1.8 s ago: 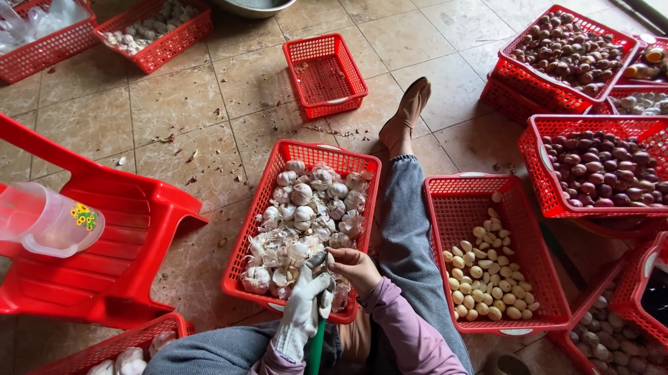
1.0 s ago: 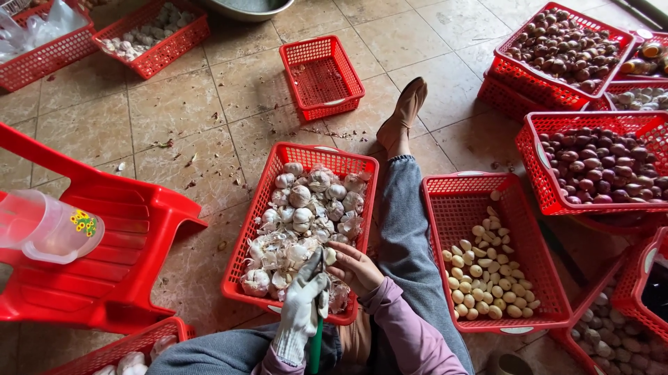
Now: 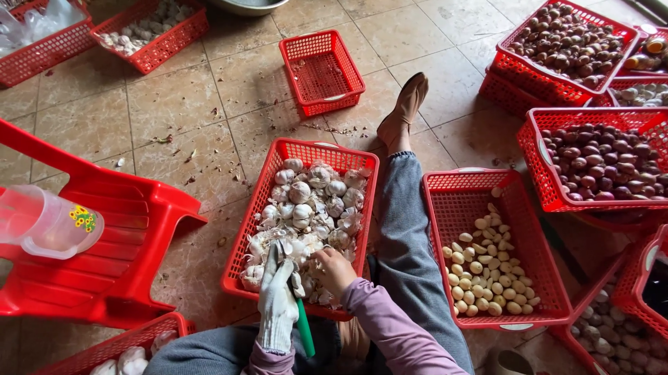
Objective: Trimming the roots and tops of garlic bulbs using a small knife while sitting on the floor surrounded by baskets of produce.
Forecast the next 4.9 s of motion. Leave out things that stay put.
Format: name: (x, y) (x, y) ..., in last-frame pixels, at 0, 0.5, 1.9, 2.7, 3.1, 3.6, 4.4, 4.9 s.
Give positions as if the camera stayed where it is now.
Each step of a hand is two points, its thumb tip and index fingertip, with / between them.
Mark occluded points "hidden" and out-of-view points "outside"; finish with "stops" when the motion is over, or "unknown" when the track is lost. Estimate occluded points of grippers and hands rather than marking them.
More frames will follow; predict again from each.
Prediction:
green-handled knife: (295, 297) (309, 312) (319, 306) (315, 312) (315, 307) (324, 289) (326, 289) (313, 304)
left hand: (287, 262)/(277, 240) (324, 280)/(321, 247) (329, 278)/(324, 250) (330, 283)/(332, 255) (331, 280)/(328, 249) (337, 286)/(337, 254) (338, 283)/(333, 256) (327, 277)/(324, 244)
right hand: (317, 271)/(313, 255) (331, 252)/(328, 248) (341, 253)/(340, 243) (339, 264)/(332, 257) (343, 253)/(332, 242) (342, 252)/(335, 247) (340, 255)/(338, 249) (338, 257)/(332, 250)

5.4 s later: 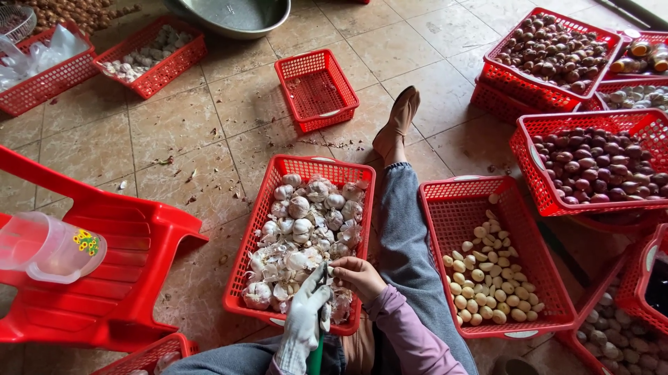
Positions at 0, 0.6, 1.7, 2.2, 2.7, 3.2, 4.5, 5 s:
green-handled knife: (319, 319) (289, 314) (310, 301) (308, 324) (306, 322) (304, 329) (290, 318) (278, 315)
garlic clove: hidden hidden (330, 273) (321, 277) (315, 272) (326, 269) hidden hidden
left hand: (326, 291)/(324, 265) (282, 276)/(275, 253) (318, 296)/(312, 266) (306, 286)/(313, 269) (298, 282)/(299, 264) (315, 294)/(310, 261) (284, 279)/(282, 260) (264, 277)/(256, 258)
right hand: (336, 271)/(330, 266) (330, 269)/(324, 264) (335, 268)/(329, 268) (326, 283)/(324, 263) (334, 290)/(315, 263) (331, 272)/(329, 263) (351, 248)/(347, 243) (318, 239)/(320, 217)

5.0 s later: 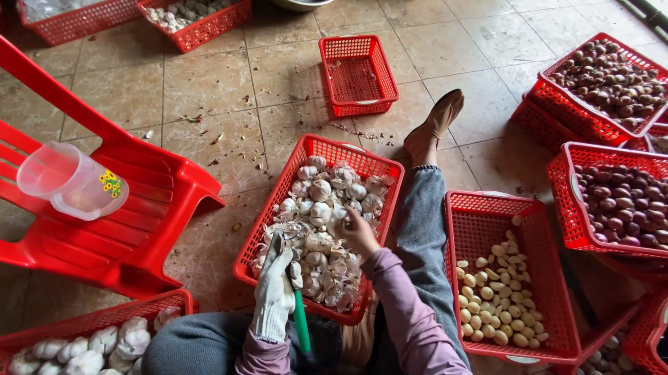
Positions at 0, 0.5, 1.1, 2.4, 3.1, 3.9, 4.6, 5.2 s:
green-handled knife: (294, 292) (303, 295) (311, 298) (309, 294) (325, 309) (330, 305) (320, 298) (343, 286)
garlic clove: hidden hidden hidden (342, 239) (350, 254) (349, 261) (350, 257) (355, 258)
left hand: (287, 252)/(280, 232) (301, 256)/(294, 233) (313, 262)/(308, 238) (304, 257)/(304, 235) (346, 283)/(343, 249) (334, 271)/(342, 263) (326, 261)/(327, 245) (356, 283)/(352, 256)
right hand: (338, 225)/(343, 204) (338, 255)/(333, 249) (328, 257)/(324, 248) (337, 245)/(336, 234) (358, 258)/(350, 246) (358, 260)/(350, 255) (360, 258)/(349, 248) (358, 256)/(350, 257)

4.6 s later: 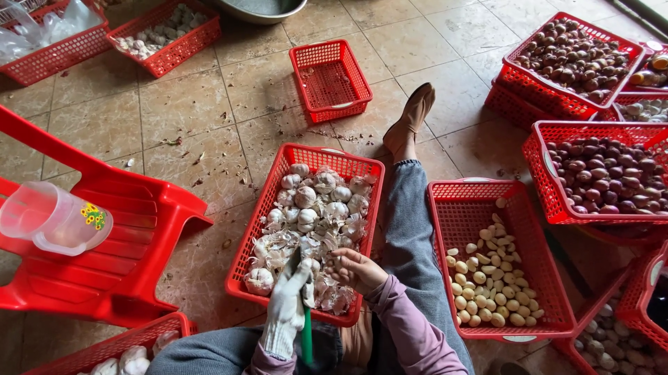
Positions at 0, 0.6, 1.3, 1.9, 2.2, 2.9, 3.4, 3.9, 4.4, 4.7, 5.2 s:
green-handled knife: (305, 304) (326, 289) (306, 301) (312, 302) (305, 302) (320, 309) (312, 306) (306, 305) (272, 298) (271, 299) (296, 308)
left hand: (307, 267)/(308, 251) (338, 285)/(333, 259) (311, 270)/(302, 246) (319, 274)/(311, 251) (308, 266)/(291, 243) (313, 272)/(317, 254) (324, 274)/(319, 245) (314, 274)/(307, 248) (265, 264)/(262, 250) (263, 264)/(255, 244) (303, 273)/(297, 245)
right hand: (344, 260)/(333, 252) (342, 258)/(335, 260) (341, 264)/(329, 252) (337, 268)/(324, 257) (341, 265)/(333, 257) (333, 268)/(334, 252) (350, 256)/(342, 244) (346, 262)/(332, 257) (309, 270)/(300, 264) (280, 278)/(283, 270) (328, 253)/(307, 246)

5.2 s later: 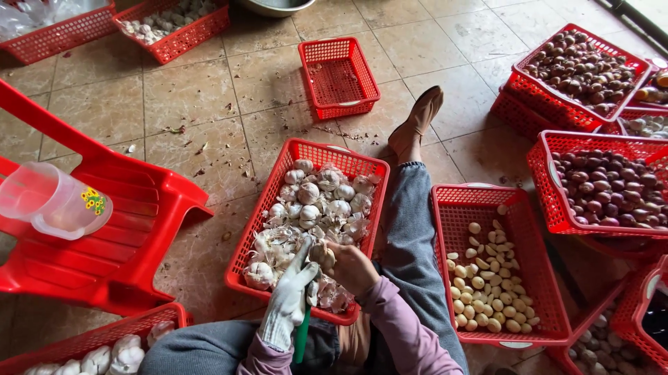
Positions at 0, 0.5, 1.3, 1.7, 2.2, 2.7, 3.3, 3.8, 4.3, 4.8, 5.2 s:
green-handled knife: (306, 302) (326, 307) (325, 310) (327, 305) (327, 307) (329, 306) (318, 300) (337, 285) (312, 297) (332, 303) (327, 302)
cluster of garlic cloves: (323, 253) (341, 252) (341, 258) (344, 263) (356, 272) (355, 270) (355, 270) (357, 270) (358, 271) (355, 266) (359, 264)
left hand: (314, 268)/(309, 239) (339, 276)/(334, 242) (337, 275)/(343, 250) (339, 276)/(338, 247) (346, 281)/(344, 248) (332, 268)/(339, 259) (317, 262)/(325, 258) (348, 281)/(344, 253) (319, 261)/(312, 241) (347, 274)/(345, 250) (325, 271)/(332, 251)
right hand: (340, 250)/(319, 241) (355, 253)/(347, 240) (344, 256)/(336, 246) (344, 264)/(341, 257) (353, 254)/(350, 261) (352, 254)/(349, 259) (354, 265)/(343, 250) (356, 257)/(345, 252) (358, 267)/(351, 252) (354, 259)/(348, 245) (356, 252)/(347, 245)

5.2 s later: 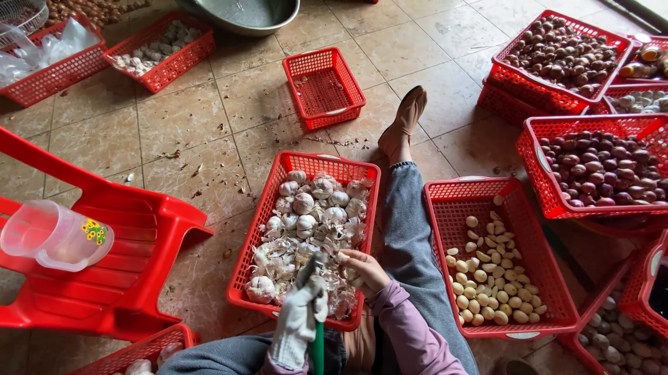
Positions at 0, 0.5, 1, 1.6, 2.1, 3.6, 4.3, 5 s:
green-handled knife: (316, 310) (322, 313) (320, 314) (319, 314) (321, 296) (317, 310) (326, 313) (322, 310)
cluster of garlic cloves: (348, 270) (341, 268) (343, 269) (343, 271) (344, 272) (351, 254) (336, 267) (341, 271)
left hand: (312, 280)/(318, 260) (324, 280)/(322, 256) (337, 288)/(326, 252) (337, 289)/(329, 254) (333, 285)/(328, 258) (328, 284)/(321, 255) (329, 281)/(323, 251) (336, 290)/(330, 259)
right hand: (343, 258)/(335, 252) (331, 269)/(331, 260) (342, 261)/(338, 259) (342, 265)/(334, 251) (342, 263)/(337, 254) (356, 259)/(347, 241) (332, 273)/(332, 256) (342, 264)/(334, 261)

